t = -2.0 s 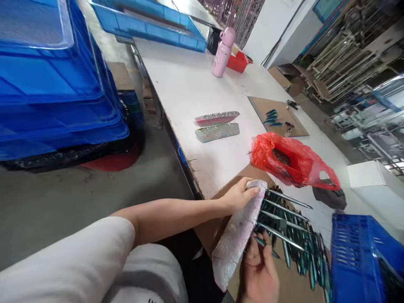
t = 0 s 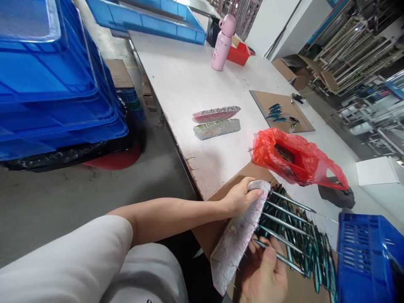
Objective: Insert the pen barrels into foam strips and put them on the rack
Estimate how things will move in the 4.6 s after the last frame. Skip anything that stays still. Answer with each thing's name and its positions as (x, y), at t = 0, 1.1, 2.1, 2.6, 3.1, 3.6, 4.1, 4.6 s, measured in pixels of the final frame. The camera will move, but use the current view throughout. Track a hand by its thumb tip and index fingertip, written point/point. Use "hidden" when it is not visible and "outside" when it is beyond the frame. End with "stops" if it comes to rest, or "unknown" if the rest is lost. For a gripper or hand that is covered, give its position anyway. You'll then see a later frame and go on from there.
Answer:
teal metallic pen barrel: hidden hidden hidden hidden hidden hidden (273, 270) (273, 281)
right hand: (269, 248)/(272, 241) (270, 250)/(268, 237) (269, 248)/(270, 237) (285, 267)/(287, 259) (291, 262)/(291, 250) unknown

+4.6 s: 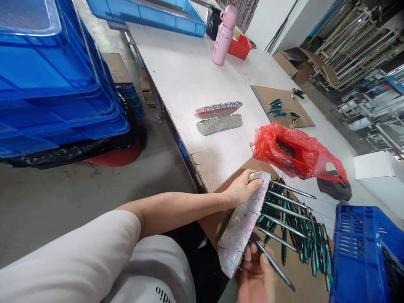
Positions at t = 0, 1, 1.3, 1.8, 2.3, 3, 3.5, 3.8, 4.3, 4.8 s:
teal metallic pen barrel: (275, 265) (271, 262) (270, 261) (267, 254) (267, 254) (269, 256) (271, 260) (271, 258) (276, 265) (277, 263)
right hand: (265, 255)/(263, 248) (264, 255)/(262, 247) (264, 255)/(262, 247) (263, 250)/(260, 240) (263, 250)/(260, 242) (263, 250)/(262, 243) (264, 255)/(263, 246) stops

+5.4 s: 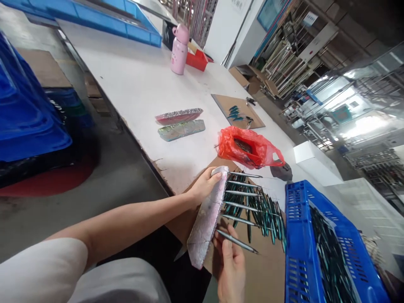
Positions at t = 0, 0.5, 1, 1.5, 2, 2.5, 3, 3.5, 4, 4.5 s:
right hand: (231, 242)/(232, 230) (251, 231)/(254, 228) unknown

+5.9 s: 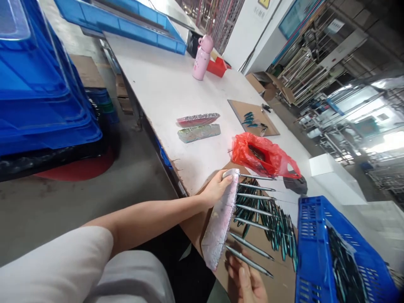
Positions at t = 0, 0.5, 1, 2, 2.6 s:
foil-covered foam strip: (220, 219) (221, 211) (223, 208) stops
teal metallic pen barrel: (251, 223) (250, 211) stops
teal metallic pen barrel: (251, 246) (250, 231) (251, 227) stops
teal metallic pen barrel: (249, 262) (250, 243) (252, 239) stops
teal metallic pen barrel: hidden hidden (263, 268) (250, 256) (250, 256)
left hand: (232, 176)/(234, 173) (228, 171)/(228, 167) stops
right hand: (247, 265)/(246, 254) (253, 233)/(259, 227) (255, 263)/(253, 257) (248, 255)/(247, 247) (249, 255)/(247, 248)

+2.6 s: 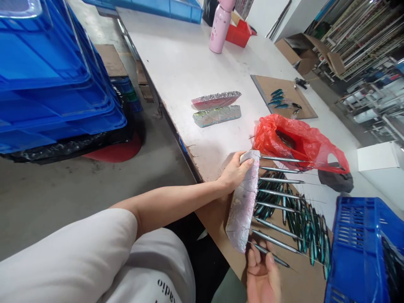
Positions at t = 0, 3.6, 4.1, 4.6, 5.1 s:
foil-covered foam strip: (243, 202) (266, 227) (255, 218) stops
teal metallic pen barrel: (277, 207) (307, 231) (297, 228) stops
teal metallic pen barrel: (278, 228) (325, 259) (314, 238) stops
teal metallic pen barrel: (276, 242) (340, 278) (336, 270) stops
teal metallic pen barrel: (271, 255) (351, 288) (346, 291) (352, 294) (351, 293)
left hand: (252, 160)/(251, 155) (247, 209)/(244, 197) stops
right hand: (270, 253)/(267, 245) (296, 272)/(296, 255) (286, 232)/(281, 228) (284, 231)/(276, 232) (282, 228)/(276, 226)

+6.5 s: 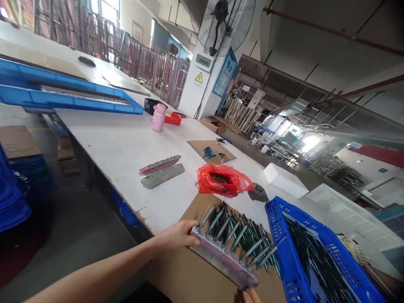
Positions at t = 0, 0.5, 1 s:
foil-covered foam strip: (223, 258) (251, 273) (237, 265)
teal metallic pen barrel: (239, 237) (270, 250) (260, 251)
teal metallic pen barrel: (253, 248) (291, 270) (275, 265)
teal metallic pen barrel: (260, 255) (303, 282) (284, 274)
teal metallic pen barrel: (267, 257) (317, 288) (289, 278)
left hand: (201, 246)/(199, 239) (220, 247)/(221, 238) (215, 252)/(213, 245)

